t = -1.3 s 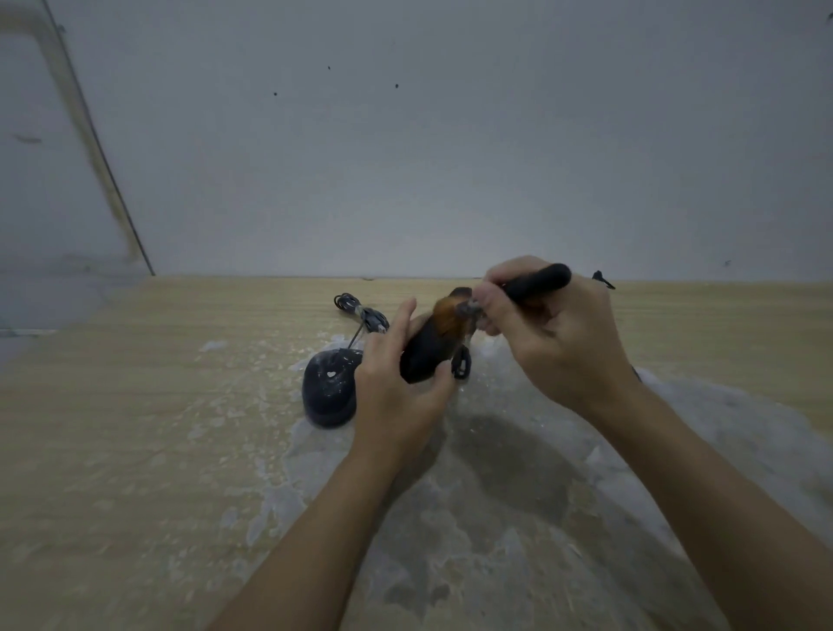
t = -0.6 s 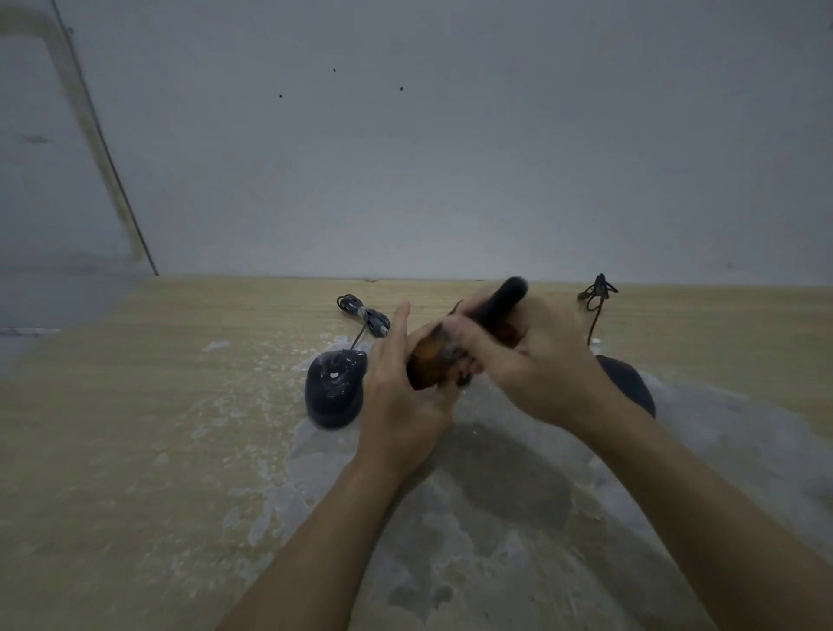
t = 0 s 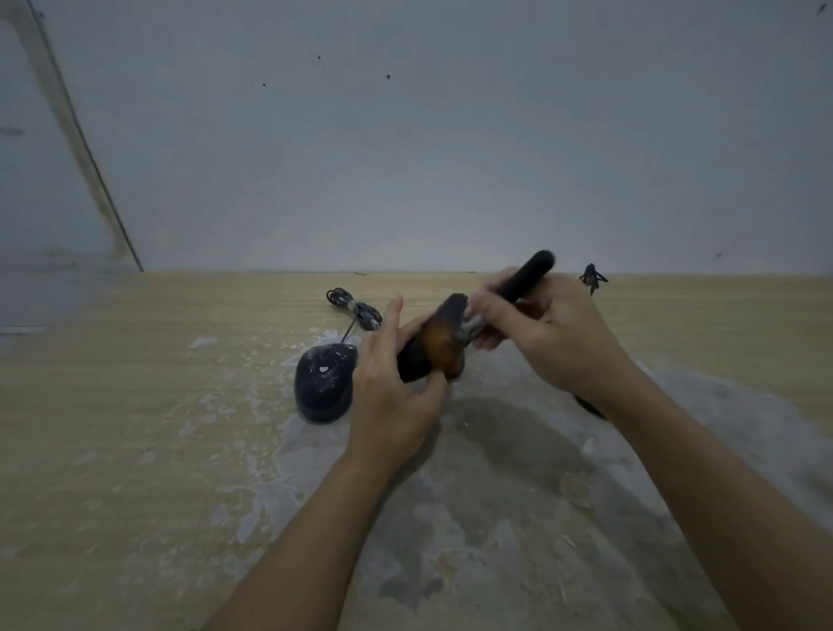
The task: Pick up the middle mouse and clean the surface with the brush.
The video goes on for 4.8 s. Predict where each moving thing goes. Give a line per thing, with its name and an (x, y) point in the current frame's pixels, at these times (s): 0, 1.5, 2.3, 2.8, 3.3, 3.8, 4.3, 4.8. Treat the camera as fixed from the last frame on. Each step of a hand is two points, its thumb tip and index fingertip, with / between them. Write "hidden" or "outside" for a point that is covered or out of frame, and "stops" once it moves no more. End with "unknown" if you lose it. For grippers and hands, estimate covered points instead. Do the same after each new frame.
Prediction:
black-handled brush with orange bristles: (491, 307) (516, 303) (512, 294) (538, 268) (520, 286) (504, 324) (500, 308) (531, 302)
plain black wired mouse: (431, 340) (428, 327) (430, 337) (442, 339) (437, 344) (442, 355) (454, 351) (435, 344)
left hand: (448, 365)/(400, 289) (397, 328)/(435, 318) (413, 334)/(438, 319) (423, 325)/(447, 312) (415, 328)/(442, 323) (431, 336)/(453, 332) (440, 335)/(461, 330) (426, 325)/(437, 319)
right hand: (473, 292)/(466, 306) (507, 281)/(492, 297) (498, 287)/(490, 297) (522, 249)/(508, 269) (499, 274)/(487, 294) (478, 306)/(478, 324) (469, 300)/(469, 313) (503, 288)/(502, 303)

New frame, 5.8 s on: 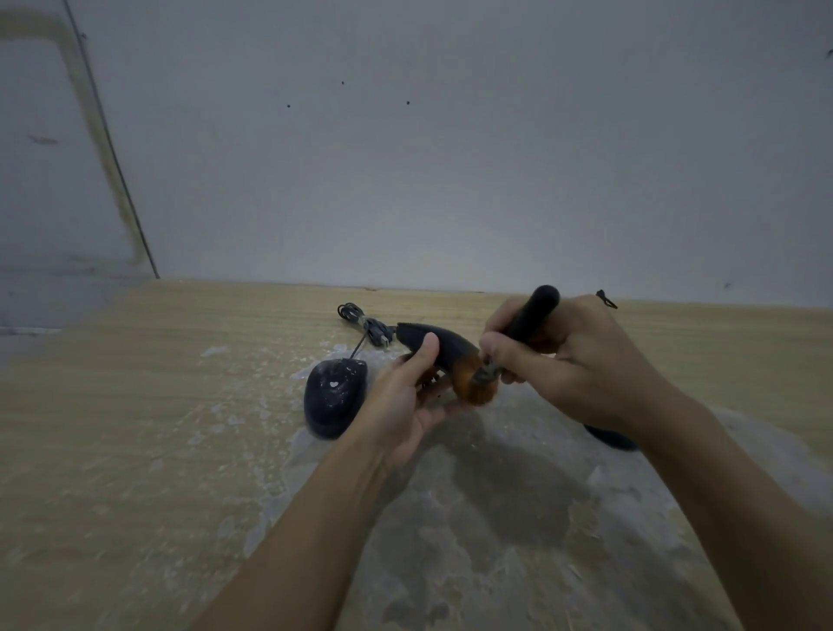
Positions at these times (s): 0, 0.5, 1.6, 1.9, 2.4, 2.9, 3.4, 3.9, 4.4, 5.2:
black-handled brush with orange bristles: (512, 341) (538, 305) (556, 283) (556, 283) (530, 313) (519, 311) (521, 377) (509, 350) (507, 356) (539, 346)
plain black wired mouse: (444, 354) (445, 350) (455, 376) (450, 372) (426, 366) (420, 363) (446, 359) (468, 383) (472, 390) (470, 403)
left hand: (436, 336)/(458, 345) (429, 331)/(458, 341) (435, 340)/(475, 342) (427, 335)/(469, 343) (397, 336)/(439, 334) (392, 338)/(434, 338) (414, 323)/(462, 335) (436, 347)/(459, 336) (481, 402)/(457, 339) (493, 427)/(455, 368)
right hand: (485, 330)/(484, 347) (509, 298)/(498, 310) (530, 272)/(524, 277) (531, 269)/(526, 272) (506, 297)/(496, 312) (501, 293)/(485, 312) (496, 315)/(475, 341) (477, 304)/(468, 310) (472, 323)/(466, 331) (511, 310)/(502, 328)

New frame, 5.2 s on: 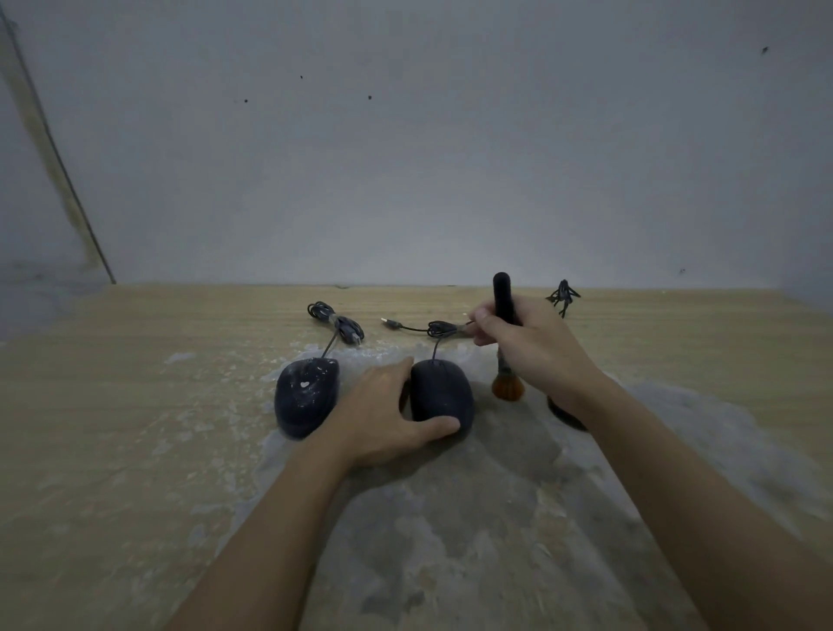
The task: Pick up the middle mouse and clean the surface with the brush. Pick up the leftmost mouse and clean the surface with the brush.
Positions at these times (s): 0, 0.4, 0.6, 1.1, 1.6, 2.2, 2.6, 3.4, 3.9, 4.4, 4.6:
black-handled brush with orange bristles: (505, 337) (462, 324) (424, 343) (397, 325) (351, 345) (343, 361) (362, 316) (357, 334) (399, 326) (390, 337) (406, 308)
black wired mouse with white logo: (306, 396) (306, 396) (285, 397) (274, 383) (278, 375) (281, 383) (289, 381) (299, 376) (285, 367) (280, 365) (272, 365)
left hand: (463, 418)/(426, 363) (359, 365)/(334, 318) (344, 409)/(270, 340) (324, 397)/(253, 336) (333, 395)/(269, 327) (347, 406)/(287, 331) (341, 410)/(285, 328) (345, 414)/(287, 322) (341, 405)/(278, 319) (337, 399)/(276, 321) (332, 403)/(275, 320)
right hand: (476, 303)/(469, 321) (451, 286)/(447, 307) (426, 308)/(419, 329) (379, 322)/(388, 313) (340, 346)/(343, 336) (330, 360)/(331, 356) (345, 317)/(348, 314) (353, 328)/(353, 325) (393, 317)/(393, 319) (385, 322)/(386, 323) (396, 295)/(397, 298)

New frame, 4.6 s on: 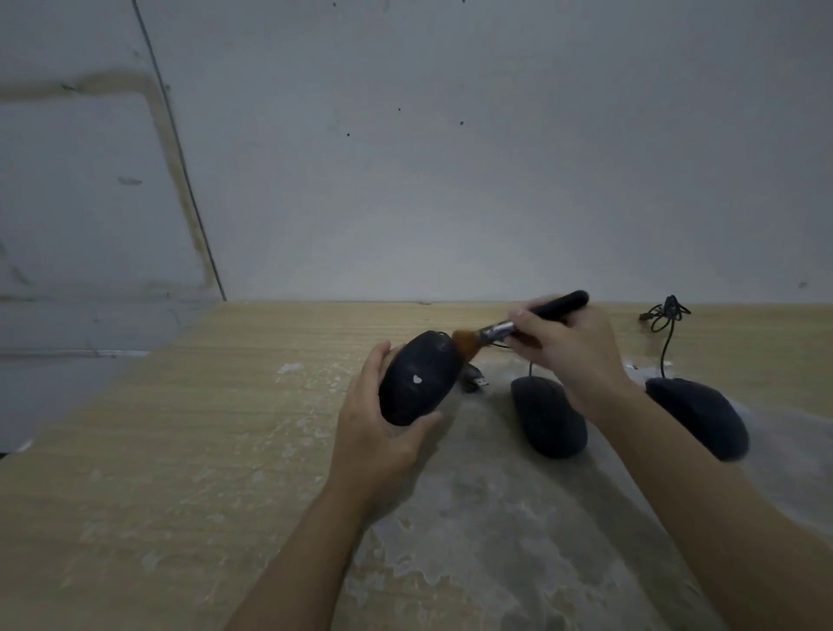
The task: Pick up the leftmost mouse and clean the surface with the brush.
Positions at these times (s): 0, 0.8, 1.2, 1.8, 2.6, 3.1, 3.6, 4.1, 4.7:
black-handled brush with orange bristles: (519, 324) (482, 313) (460, 350) (480, 322) (498, 325) (500, 333) (467, 372) (433, 350) (463, 348)
black wired mouse with white logo: (420, 377) (422, 380) (418, 375) (422, 384) (404, 372) (402, 369) (405, 373) (403, 364) (405, 371)
left hand: (450, 416)/(392, 334) (448, 418)/(401, 338) (448, 414)/(403, 337) (447, 420)/(396, 338) (416, 384)/(414, 356) (407, 380)/(407, 354) (418, 385)/(389, 344) (425, 402)/(385, 336) (428, 402)/(385, 335)
right hand: (508, 311)/(511, 315) (466, 298)/(469, 310) (449, 336)/(450, 340) (467, 311)/(469, 318) (475, 322)/(473, 321) (480, 328)/(478, 328) (450, 354)/(447, 347) (416, 340)/(419, 339) (445, 338)/(447, 342)

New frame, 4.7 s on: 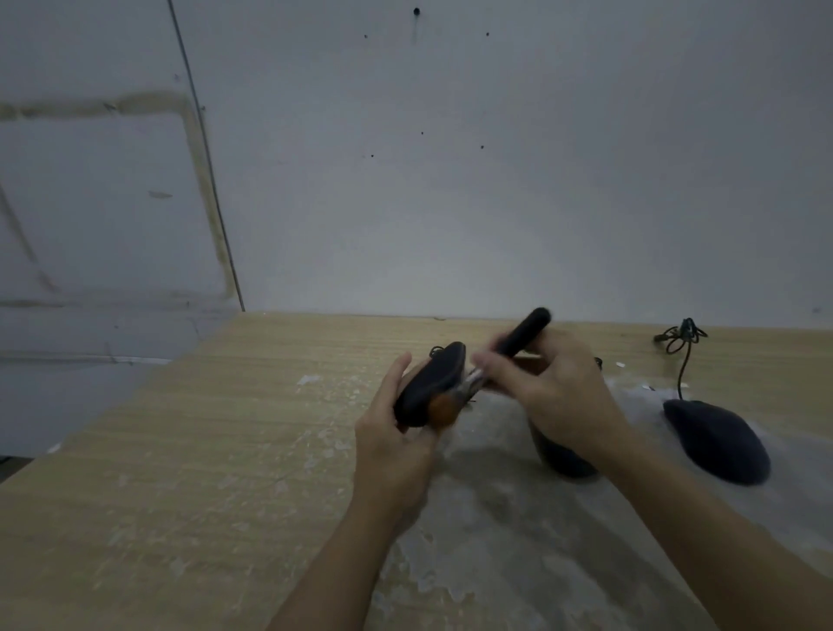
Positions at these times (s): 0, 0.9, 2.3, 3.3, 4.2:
black-handled brush with orange bristles: (491, 364) (492, 392) (501, 432) (541, 356) (522, 320)
black wired mouse with white logo: (429, 385) (421, 378) (429, 393) (432, 384) (454, 399)
left hand: (452, 417)/(411, 350) (414, 382)/(412, 360) (404, 380)/(426, 380) (412, 384)/(421, 368) (429, 391)/(437, 361)
right hand: (473, 355)/(475, 358) (484, 351)/(476, 369) (476, 431)/(472, 427) (515, 352)/(519, 348) (510, 306)/(512, 312)

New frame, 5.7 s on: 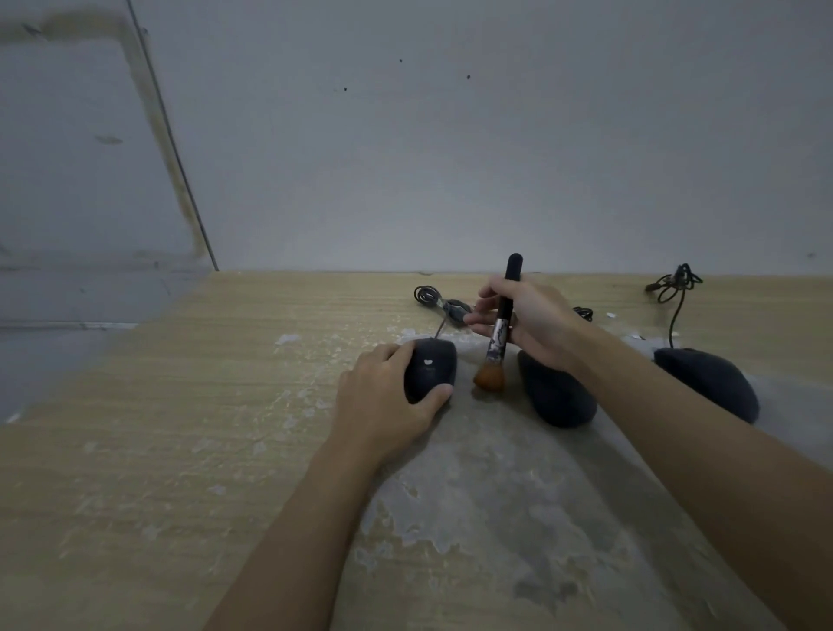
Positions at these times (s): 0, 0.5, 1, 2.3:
black-handled brush with orange bristles: (502, 323) (592, 316) (767, 388) (766, 322)
left hand: (449, 378)/(418, 329) (476, 367)/(454, 327) (689, 363)/(652, 346) (685, 316)/(674, 284)
right hand: (486, 280)/(478, 293) (584, 252)/(565, 277) (775, 400)/(794, 388) (774, 329)/(773, 326)

